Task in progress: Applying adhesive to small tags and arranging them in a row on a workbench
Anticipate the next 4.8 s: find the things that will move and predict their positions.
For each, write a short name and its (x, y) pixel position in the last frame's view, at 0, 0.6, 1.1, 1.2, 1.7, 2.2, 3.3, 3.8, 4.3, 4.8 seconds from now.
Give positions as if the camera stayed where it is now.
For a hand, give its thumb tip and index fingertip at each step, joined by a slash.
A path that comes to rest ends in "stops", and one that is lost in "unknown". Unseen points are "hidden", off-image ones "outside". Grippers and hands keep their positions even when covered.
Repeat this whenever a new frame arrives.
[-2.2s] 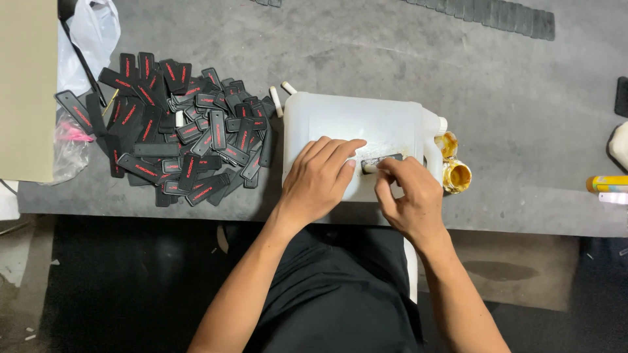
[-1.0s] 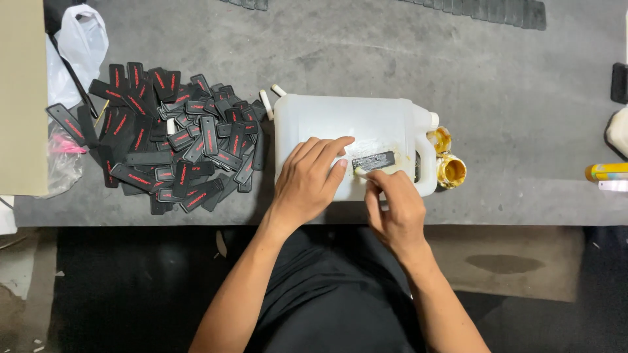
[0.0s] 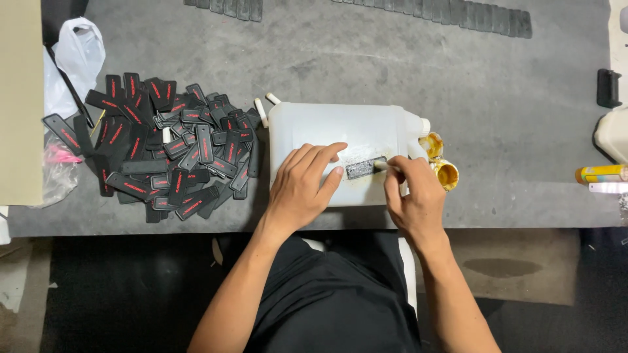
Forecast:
white glue applicator stick: (384, 166) (393, 163) (389, 165) (393, 170) (396, 163) (363, 170) (435, 192) (446, 201) (446, 196) (446, 196)
left hand: (339, 166)/(345, 147) (338, 167)/(343, 147) (339, 167)/(345, 147) (339, 167)/(345, 147) (340, 167)/(346, 147) (341, 167)/(347, 145) (342, 169)/(346, 148) (344, 171)/(345, 144) (345, 175)/(347, 147) (352, 185)/(361, 153)
right hand: (393, 167)/(389, 163) (405, 163)/(398, 160) (398, 168)/(392, 165) (402, 172)/(396, 169) (406, 165)/(400, 161) (372, 177)/(365, 171) (432, 198)/(439, 192) (434, 206)/(445, 209) (429, 204)/(452, 206) (378, 181)/(373, 160)

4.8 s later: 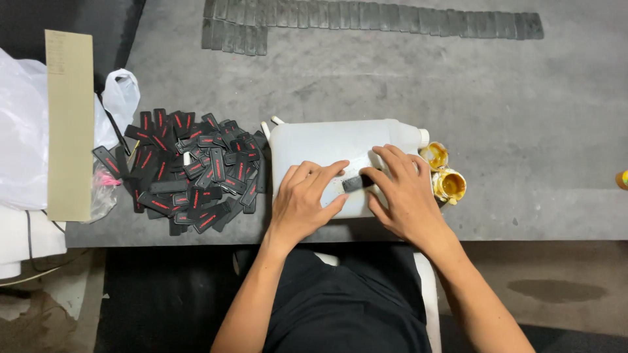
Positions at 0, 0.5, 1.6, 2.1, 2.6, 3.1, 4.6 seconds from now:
black rectangular tag: (358, 182) (360, 188) (277, 48) (274, 45) (273, 38) (301, 59) (296, 74)
left hand: (344, 195)/(347, 164) (339, 191)/(338, 161) (317, 168)/(327, 154) (319, 170)/(326, 155) stops
right hand: (371, 191)/(364, 171) (374, 185)/(370, 182) (280, 47)/(281, 49) (274, 42)/(277, 47) (283, 34)/(282, 42) (310, 45)/(311, 42) (311, 86)/(310, 79)

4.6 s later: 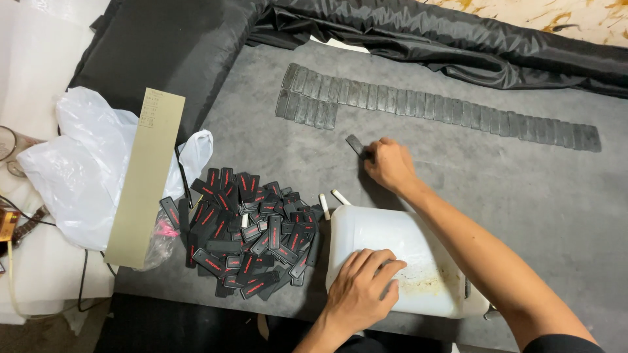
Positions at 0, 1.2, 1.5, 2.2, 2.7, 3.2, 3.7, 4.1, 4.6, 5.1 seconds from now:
black rectangular tag: (357, 147) (345, 119) stops
white glue applicator stick: hidden hidden hidden hidden hidden hidden (496, 314) (496, 314) (535, 334) (506, 316)
left hand: (393, 278)/(402, 265) (389, 277)/(400, 266) (389, 277)/(399, 267) (389, 278)/(398, 269) (389, 279)/(399, 269) (394, 281)/(401, 268) (399, 282)/(407, 267) (404, 284)/(410, 270) (276, 261)/(280, 249) (248, 283)/(247, 274)
right hand: (370, 162)/(369, 154) (346, 134)/(356, 135) (343, 132)/(352, 132) (340, 131)/(348, 127) (340, 126)/(347, 126) (372, 107)/(370, 116) (553, 287)/(557, 281) (487, 317)/(506, 317) (532, 340)/(521, 329) (498, 318)/(503, 319)

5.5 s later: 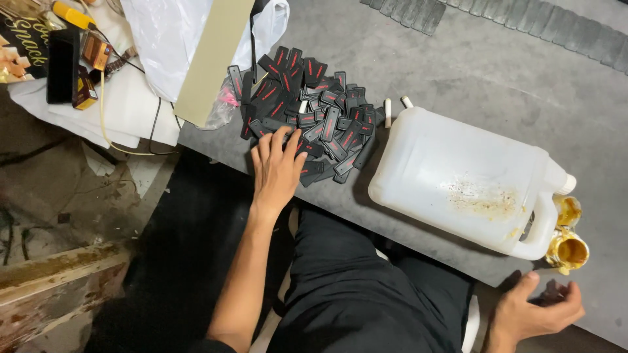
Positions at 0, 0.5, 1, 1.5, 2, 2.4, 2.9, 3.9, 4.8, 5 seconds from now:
stack of black tags with red lettering: hidden (303, 145) (315, 141) (379, 221) (362, 256) (323, 231) (272, 207) (274, 202) (304, 196) (309, 207)
left hand: (304, 155)/(298, 132) (307, 152)/(308, 143) (318, 136)/(319, 130) (394, 229)/(401, 227) (356, 263)/(370, 248) (322, 218)/(331, 206) (274, 197)/(279, 193) (274, 195)/(286, 191) (311, 191)/(311, 184) (293, 183)/(312, 185)
right hand: (538, 273)/(572, 283) (539, 299)/(576, 306) (534, 295)/(555, 291) (352, 273)/(397, 210) (327, 281)/(355, 215) (310, 249)/(321, 206) (303, 177)/(302, 166) (281, 215)/(279, 198) (313, 224)/(307, 201) (315, 235)/(316, 215)

